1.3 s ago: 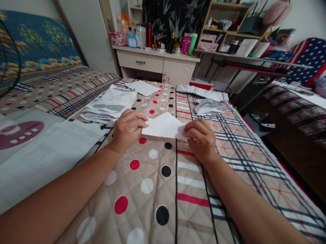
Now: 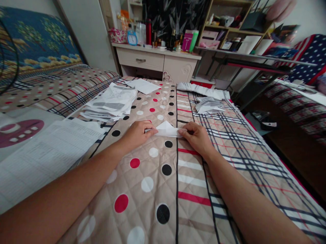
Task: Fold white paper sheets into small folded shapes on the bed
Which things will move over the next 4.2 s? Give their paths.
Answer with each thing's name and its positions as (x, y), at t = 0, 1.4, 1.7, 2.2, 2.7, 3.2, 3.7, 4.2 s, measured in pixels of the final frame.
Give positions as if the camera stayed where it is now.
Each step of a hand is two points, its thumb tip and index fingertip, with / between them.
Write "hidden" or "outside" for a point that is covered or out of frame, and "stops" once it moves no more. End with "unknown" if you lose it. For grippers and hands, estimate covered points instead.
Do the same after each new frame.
left hand: (157, 131)/(157, 133) (157, 129)/(152, 132) (155, 128)/(148, 133) stops

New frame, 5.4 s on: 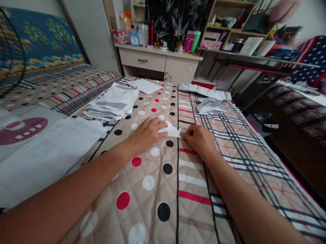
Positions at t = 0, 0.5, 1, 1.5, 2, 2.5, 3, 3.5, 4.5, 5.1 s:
folded white paper sheet: (170, 129) (171, 129) (167, 130) (170, 129) (178, 110) (180, 125) (176, 123) (182, 124) (192, 109) (165, 110)
left hand: (160, 135)/(168, 134) (160, 141)/(163, 140) (153, 141)/(153, 144) (161, 135)/(166, 133) (167, 116)/(170, 115) (175, 121)/(175, 121) (173, 117)/(173, 118) (181, 123)/(178, 126) (153, 101)/(155, 104) (169, 111)/(166, 115)
right hand: (183, 134)/(188, 137) (166, 146)/(163, 127) (182, 141)/(181, 132) (182, 136)/(179, 137) (192, 119)/(197, 113) (192, 119)/(191, 120) (186, 121)/(185, 124) (184, 124)/(183, 127) (206, 119)/(204, 121) (188, 120)/(186, 132)

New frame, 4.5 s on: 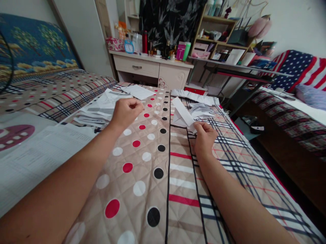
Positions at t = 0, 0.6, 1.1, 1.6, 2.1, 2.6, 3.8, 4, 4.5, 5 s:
folded white paper sheet: (182, 115) (157, 115) (170, 131) (172, 137) (167, 135) (174, 139) (170, 142) stops
left hand: (144, 107)/(147, 110) (160, 116)/(158, 120) (167, 123)/(165, 131) (171, 129)/(166, 137) (167, 124)/(166, 131) (175, 127)/(173, 136) (174, 132)/(171, 140) (173, 134)/(171, 140) (173, 135)/(172, 140) (172, 135)/(168, 139)
right hand: (195, 124)/(193, 125) (177, 125)/(176, 136) (175, 126)/(171, 133) (177, 125)/(172, 133) (172, 129)/(173, 138) (179, 125)/(176, 135) (171, 132)/(174, 139) stops

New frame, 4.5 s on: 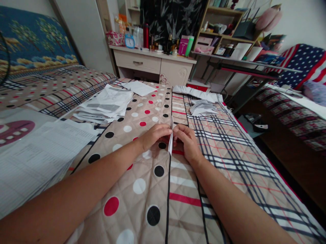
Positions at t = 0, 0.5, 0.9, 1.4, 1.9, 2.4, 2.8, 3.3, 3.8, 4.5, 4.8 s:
folded white paper sheet: (171, 140) (171, 138) (177, 129) (175, 130) (176, 134) (175, 127) (171, 126) (171, 128) (172, 136) stops
left hand: (174, 132)/(173, 137) (173, 132)/(169, 136) (169, 127)/(170, 131) (163, 132)/(171, 133) (167, 132)/(168, 135) (165, 132)/(168, 134) (170, 133)/(166, 133) (168, 128)/(171, 118) (170, 125)/(171, 125) (171, 127)/(173, 127) (173, 125)/(174, 122)
right hand: (173, 129)/(175, 137) (172, 127)/(175, 139) (180, 128)/(185, 138) (182, 129)/(185, 136) (178, 132)/(178, 133) (175, 130)/(176, 132) (176, 127)/(174, 126) (172, 130)/(174, 131) (173, 126)/(176, 136) (173, 126)/(179, 136) (174, 127)/(179, 136)

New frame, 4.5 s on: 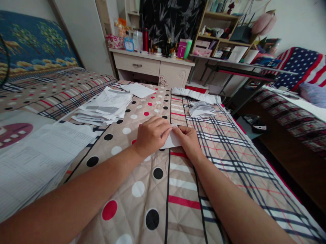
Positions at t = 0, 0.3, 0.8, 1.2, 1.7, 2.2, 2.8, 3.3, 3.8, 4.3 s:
folded white paper sheet: (172, 138) (170, 138) (167, 137) (170, 137) (172, 138) (173, 142) (172, 138) (173, 138) (168, 135) (167, 133)
left hand: (170, 129)/(172, 129) (172, 127)/(173, 123) (173, 129)/(169, 127) (169, 124)/(170, 125) (171, 136)/(174, 125) (171, 133)/(176, 128) (172, 132)/(171, 128) (174, 134)/(171, 135) (166, 130)/(159, 136) (167, 148)/(164, 132)
right hand: (172, 128)/(178, 138) (173, 129)/(177, 138) (173, 127)/(174, 133) (177, 126)/(174, 127) (176, 129)/(178, 128) (173, 131)/(176, 130) (177, 125)/(174, 129) (178, 125)/(178, 130) (170, 133)/(172, 137) (168, 146)/(171, 131)

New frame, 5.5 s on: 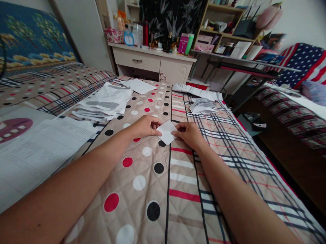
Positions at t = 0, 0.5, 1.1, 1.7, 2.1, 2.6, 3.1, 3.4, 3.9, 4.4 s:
left hand: (162, 135)/(165, 128) (161, 133)/(161, 130) (161, 132)/(163, 131) (158, 131)/(161, 133) (160, 132)/(164, 135) (156, 132)/(163, 137) (154, 132)/(162, 137) (154, 132)/(162, 137) (162, 134)/(161, 137) (163, 135)/(161, 134)
right hand: (172, 133)/(173, 133) (174, 136)/(176, 135) (174, 135)/(174, 135) (178, 135)/(171, 135) (178, 136)/(171, 138) (178, 137)/(171, 140) (178, 138)/(171, 140) (179, 138)/(171, 140) (170, 141)/(173, 141) (171, 138)/(173, 139)

